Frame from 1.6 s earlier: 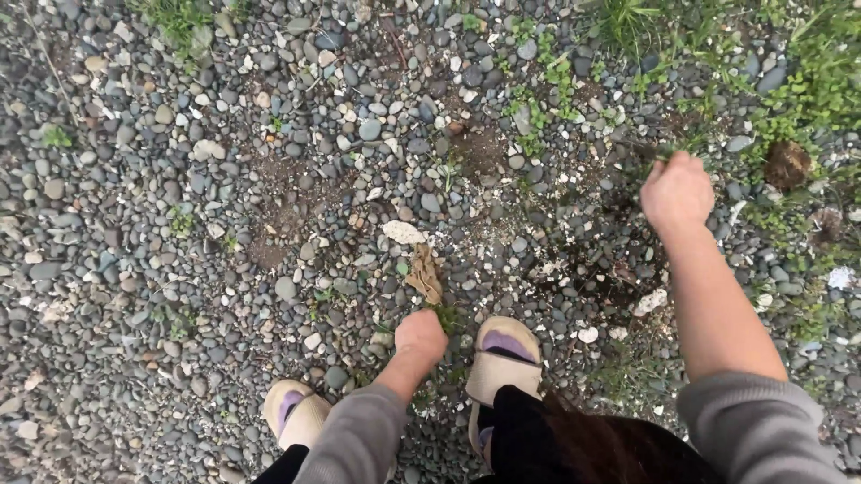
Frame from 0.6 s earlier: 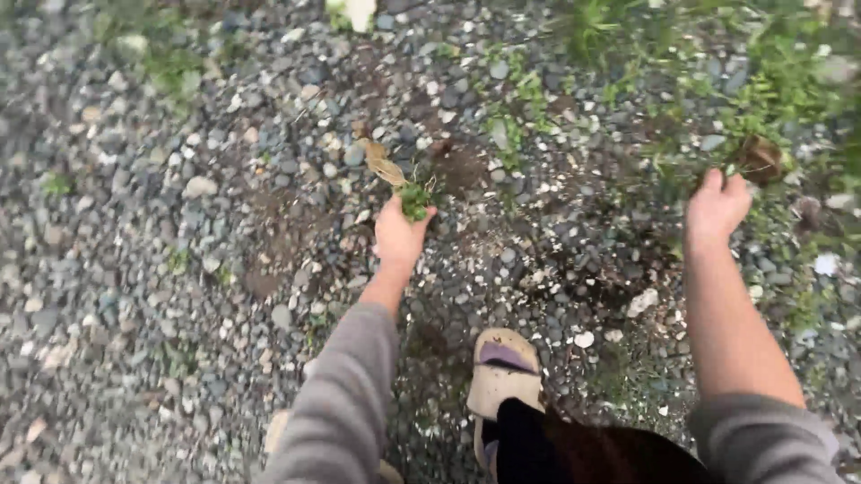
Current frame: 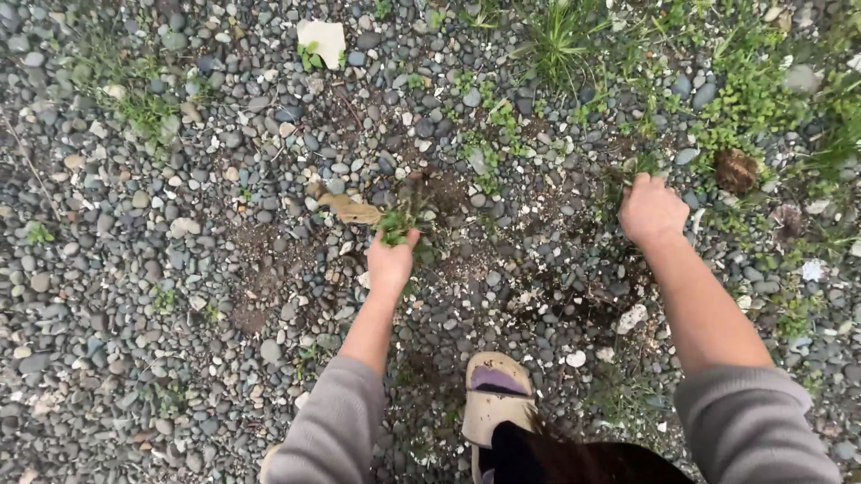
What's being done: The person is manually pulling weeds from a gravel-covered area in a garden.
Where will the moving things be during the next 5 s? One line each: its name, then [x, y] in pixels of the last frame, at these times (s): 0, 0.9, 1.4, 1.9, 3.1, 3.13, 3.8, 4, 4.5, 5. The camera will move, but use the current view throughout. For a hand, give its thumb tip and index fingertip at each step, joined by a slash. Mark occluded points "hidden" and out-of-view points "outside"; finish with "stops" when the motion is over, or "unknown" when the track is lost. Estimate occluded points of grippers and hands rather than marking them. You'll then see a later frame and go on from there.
bunch of green weeds with a dry brown leaf: [387, 221] [401, 251] [408, 254] [417, 253] [417, 242] [417, 246] [402, 242] [406, 237] [403, 224] [366, 202]
grass tuft with a muddy root ball: [556, 47] [558, 29] [568, 34] [572, 51] [603, 83] [605, 76] [790, 39] [622, 126] [617, 112] [393, 162]
left hand: [422, 230]/[399, 229] [447, 242]/[422, 268] [438, 263]/[427, 262] [436, 284]/[432, 268] [430, 264]/[423, 252] [429, 261]/[422, 249] [432, 254]/[416, 248] [439, 246]/[424, 244] [442, 231]/[438, 234] [390, 148]/[400, 151]
right hand: [623, 191]/[640, 193] [534, 73]/[533, 71] [551, 67]/[563, 81] [561, 70]/[561, 90] [580, 94]/[585, 117] [601, 81]/[602, 104] [857, 1]/[840, 18] [614, 150]/[625, 164] [611, 110]/[622, 136] [396, 185]/[408, 176]

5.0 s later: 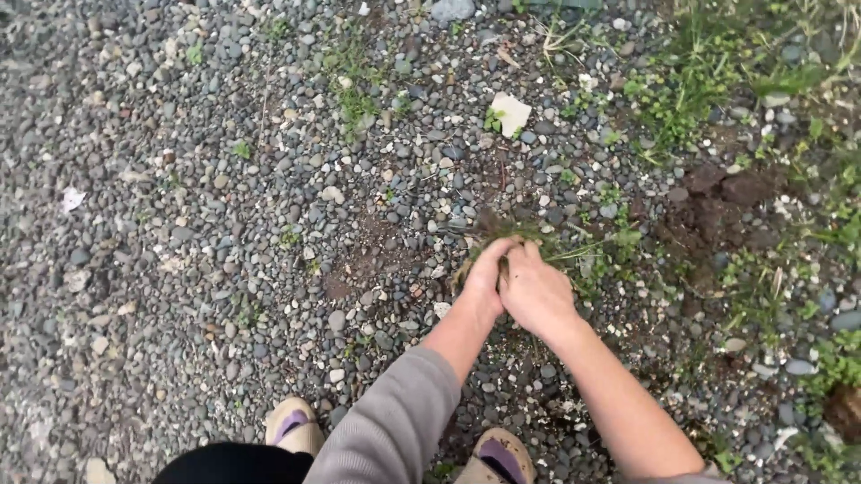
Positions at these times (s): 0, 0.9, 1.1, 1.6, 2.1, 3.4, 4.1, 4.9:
bunch of green weeds with a dry brown leaf: [479, 262] [268, 188] [258, 210] [244, 170] hidden hidden hidden hidden
grass tuft with a muddy root ball: [518, 245] [290, 202] [282, 217] hidden hidden hidden hidden hidden
pale long-stemmed weed bunch: [557, 43] [557, 43] [557, 43] [557, 43] [557, 43] [561, 87] [570, 89] [660, 191]
left hand: [522, 235]/[526, 237] [275, 206]/[272, 206] [268, 251]/[248, 201] [347, 120]/[376, 91] [360, 125]/[362, 110] [409, 137]/[408, 142] [454, 176]/[446, 180] [544, 196]/[541, 196]
right hand: [511, 264]/[521, 260] [555, 227]/[568, 219] [564, 232]/[575, 228] [544, 229]/[559, 221] [574, 165]/[591, 167] [534, 65]/[543, 57] [539, 87]/[534, 77] [631, 159]/[622, 177]

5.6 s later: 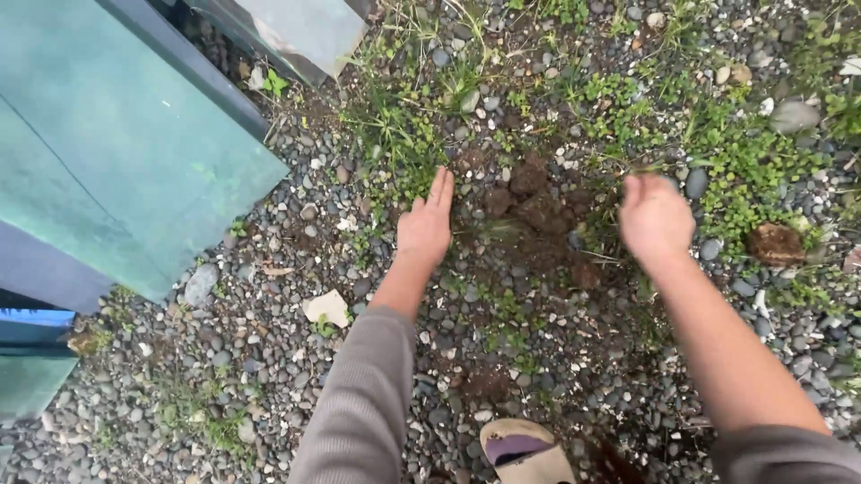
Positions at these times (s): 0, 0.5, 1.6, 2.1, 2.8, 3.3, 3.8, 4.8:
pale long-stemmed weed bunch: [630, 188] [628, 205] stops
leafy green weed clump with soil: [401, 145] [401, 149] [388, 135] [388, 150] [406, 210] [375, 194] [423, 214] [446, 129]
left hand: [432, 222]/[448, 176] [419, 193]/[423, 195] [386, 143]/[380, 148] [389, 153]/[384, 158] [403, 235]/[406, 235] [390, 177]/[372, 205] [415, 232]/[429, 232] [462, 149]/[461, 149]
right hand: [622, 182]/[633, 193] [625, 198]/[652, 195] [620, 198]/[646, 196] [616, 198]/[644, 195] [628, 197]/[654, 182] [623, 197]/[653, 194] [623, 194]/[649, 195] [623, 202]/[648, 201]

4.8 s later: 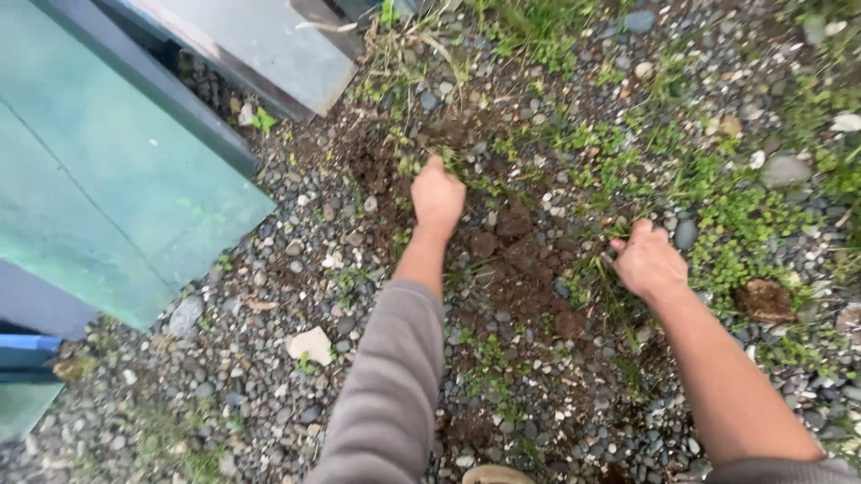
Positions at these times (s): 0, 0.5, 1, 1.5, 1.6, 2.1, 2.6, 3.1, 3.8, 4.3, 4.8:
pale long-stemmed weed bunch: [612, 245] [602, 208] [518, 290] [460, 277] [485, 240] [443, 237] [507, 349] [541, 249] [438, 263] [437, 272] [434, 264]
leafy green weed clump with soil: [433, 161] [382, 298] [407, 235] [411, 231] [418, 230] [385, 340] [456, 311] [415, 347] [390, 363] [428, 324] [432, 324]
left hand: [449, 182]/[449, 181] [370, 305]/[376, 311] [412, 252]/[395, 257] [422, 248]/[406, 253] [421, 250]/[413, 255] [399, 361]/[385, 363] [447, 337]/[446, 316] [418, 368]/[412, 359] [393, 385]/[394, 381] [419, 362]/[413, 337] [409, 362]/[411, 340]
right hand: [609, 242]/[636, 240] [548, 221]/[563, 227] [454, 307]/[465, 308] [448, 307]/[445, 323] [470, 259]/[477, 268] [432, 240]/[438, 236] [507, 369]/[516, 349] [493, 257]/[502, 257] [446, 282]/[446, 267] [448, 296]/[449, 274] [438, 281]/[448, 269]

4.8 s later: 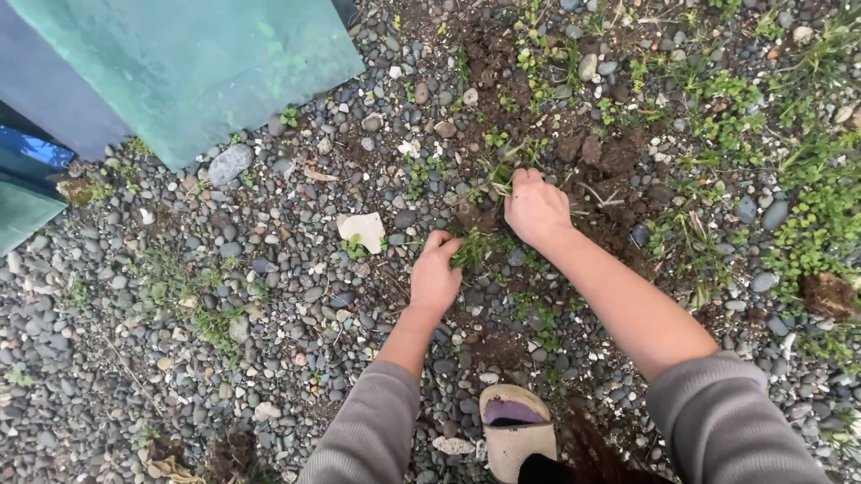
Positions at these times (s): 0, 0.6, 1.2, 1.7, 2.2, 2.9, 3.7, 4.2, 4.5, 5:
pale long-stemmed weed bunch: [509, 177] [517, 177] [486, 226] [531, 183] [445, 180] hidden hidden hidden hidden hidden
leafy green weed clump with soil: [472, 245] [471, 238] [464, 252] [503, 235] [433, 228] outside stops
bunch of thin wiry weeds: [214, 328] [214, 328] [214, 328] [214, 328] [214, 328] [214, 328] [234, 302] [224, 307] [231, 301] [184, 290]
left hand: [456, 269]/[462, 248] [456, 268]/[454, 253] [473, 337]/[475, 272] unknown
right hand: [509, 195]/[519, 188] [499, 216]/[516, 221] [449, 235]/[452, 240] [488, 213]/[500, 214] [377, 225]/[422, 215] [214, 374]/[225, 368] [271, 283]/[272, 277] [283, 286]/[287, 282] [289, 285]/[298, 284] [295, 287]/[303, 278]

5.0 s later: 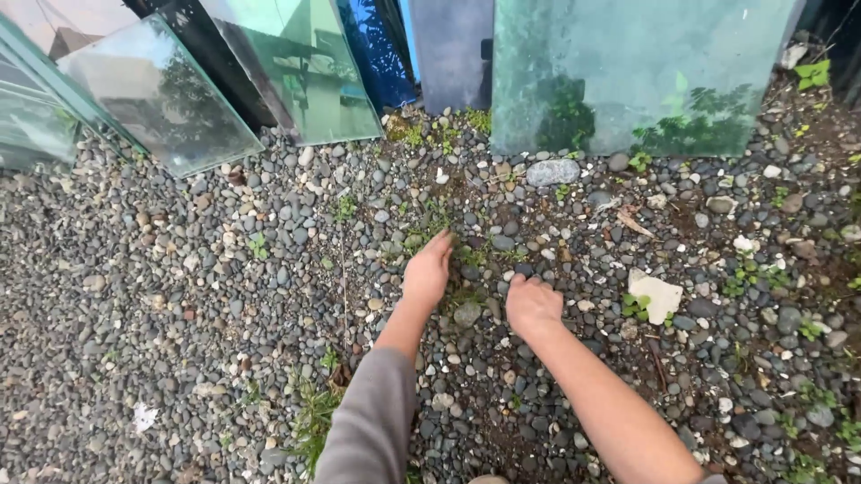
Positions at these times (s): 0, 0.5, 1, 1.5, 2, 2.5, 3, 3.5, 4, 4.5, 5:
bunch of thin wiry weeds: [451, 253] [444, 243] [462, 281] [455, 251] [443, 264] [462, 275] [384, 257] [481, 252] [469, 256] [437, 267] [460, 279]
left hand: [446, 249]/[450, 238] [437, 236]/[429, 238] [476, 292]/[471, 291] [455, 259]/[451, 253] [437, 280]/[435, 263] [459, 298]/[458, 303] [360, 273]/[349, 252] [502, 252]/[495, 243] [469, 251]/[466, 242] [430, 282]/[426, 279] [451, 275]/[444, 280]

